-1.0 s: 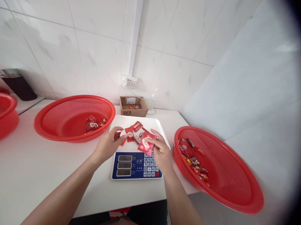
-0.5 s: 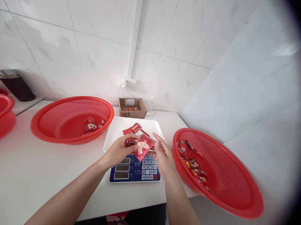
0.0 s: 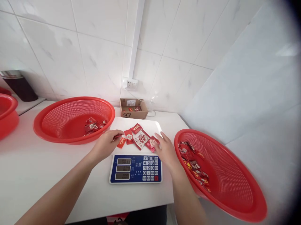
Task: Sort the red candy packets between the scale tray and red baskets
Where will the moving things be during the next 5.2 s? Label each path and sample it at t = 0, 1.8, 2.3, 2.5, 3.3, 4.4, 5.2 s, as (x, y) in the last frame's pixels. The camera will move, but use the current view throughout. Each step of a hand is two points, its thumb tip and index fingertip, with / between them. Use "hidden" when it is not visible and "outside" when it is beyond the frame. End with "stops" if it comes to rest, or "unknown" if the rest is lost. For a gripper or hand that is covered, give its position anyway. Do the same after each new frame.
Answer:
dark red candy packet: (116, 137) (107, 158) (106, 161) (88, 164) (130, 209) (114, 182) (115, 184)
red candy packet with white edge: hidden hidden hidden hidden hidden (202, 167) (159, 144)
left hand: (120, 136)/(124, 135) (117, 156)/(118, 151) (116, 161)/(119, 156) (99, 163)/(104, 156) (129, 219)/(137, 176) (121, 183)/(123, 174) (124, 187)/(128, 176)
right hand: (155, 142)/(155, 134) (203, 141)/(202, 143) (143, 131)/(135, 128) (147, 136)/(139, 129) (129, 211)/(127, 210) (206, 170)/(204, 170) (161, 140)/(165, 145)

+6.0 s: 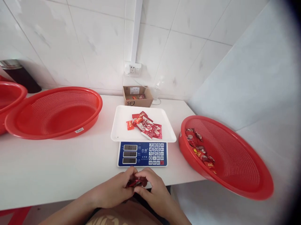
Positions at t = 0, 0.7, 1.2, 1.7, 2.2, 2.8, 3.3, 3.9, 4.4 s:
pink-red square candy packet: (158, 131) (158, 131) (158, 131) (158, 131) (158, 131) (158, 131) (158, 131) (156, 131) (84, 100)
dark red candy packet: (137, 182) (156, 185) (158, 183) (158, 181) (158, 179) (158, 179) (158, 179) (158, 182) (158, 184)
large red and white candy packet: (145, 126) (145, 126) (145, 126) (145, 126) (146, 121) (115, 102) (82, 114) stops
small orange-red candy packet: (130, 125) (131, 121) (132, 118) (79, 99) (51, 119) stops
red candy packet with white lettering: (143, 115) (143, 115) (143, 115) (143, 115) (142, 114) (107, 114) (70, 114) stops
red candy packet with round logo: (135, 117) (135, 117) (133, 125) (102, 124) (56, 122) stops
red candy packet with white edge: (149, 132) (149, 132) (149, 132) (149, 132) (149, 132) (149, 132) (149, 132) (154, 134) (81, 102)
left hand: (134, 190)/(137, 184) (135, 134)/(139, 121) (136, 123)/(135, 121) (86, 102)/(82, 102) (146, 121)/(146, 111) (115, 102)/(120, 97) (117, 108)/(117, 102) (159, 129)/(161, 124) (91, 99)/(91, 94)
right hand: (137, 188)/(136, 180) (158, 180)/(155, 181) (161, 176)/(158, 178) stops

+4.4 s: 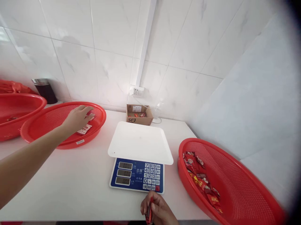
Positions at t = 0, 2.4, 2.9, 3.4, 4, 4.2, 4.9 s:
dark red candy packet: (149, 213) hidden hidden (120, 146) (133, 140) (134, 139) (130, 141)
red candy packet with white edge: (88, 117) hidden hidden hidden (81, 132) stops
dark red packet with white label: hidden hidden (214, 163) (211, 158) (145, 151) (146, 151) (128, 146)
right hand: (152, 205)/(149, 207) (195, 157)/(195, 154) (213, 167)/(211, 157) (207, 160)/(207, 149) (145, 148)/(144, 143) (149, 148)/(148, 140) unknown

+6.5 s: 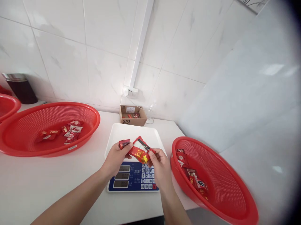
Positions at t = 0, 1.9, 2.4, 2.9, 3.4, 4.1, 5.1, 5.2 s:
dark red candy packet: (124, 144) (121, 153) (121, 156) (122, 159) (116, 157) (107, 158) (110, 161) (110, 161)
dark red packet with white label: (128, 154) (124, 147) stops
red and yellow snack packet: (141, 151) (133, 141) stops
red candy packet with white patch: hidden hidden hidden hidden (200, 151) (152, 143) stops
dark maroon candy packet: hidden hidden hidden hidden hidden (155, 138) (141, 150) (140, 152)
left hand: (134, 142)/(133, 146) (132, 151)/(132, 152) unknown

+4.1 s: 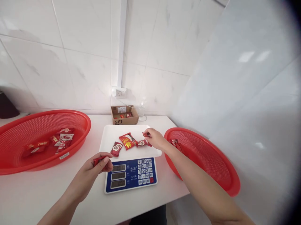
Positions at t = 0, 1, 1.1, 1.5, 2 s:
dark maroon candy packet: (147, 134) (134, 148) stops
left hand: (108, 156)/(112, 158) (111, 159)/(114, 162) stops
right hand: (147, 138)/(144, 137) (142, 149)/(134, 142) (140, 151)/(131, 145) (140, 150)/(129, 145) (138, 149)/(129, 143)

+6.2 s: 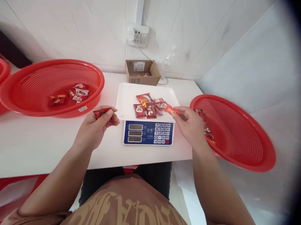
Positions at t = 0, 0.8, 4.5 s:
dark red candy packet: (102, 113) (127, 126) hidden
small orange and gold candy packet: (172, 111) (182, 129) hidden
left hand: (113, 111)/(116, 112) (136, 121)/(144, 123) unknown
right hand: (173, 113)/(173, 108) (182, 129)/(181, 119) unknown

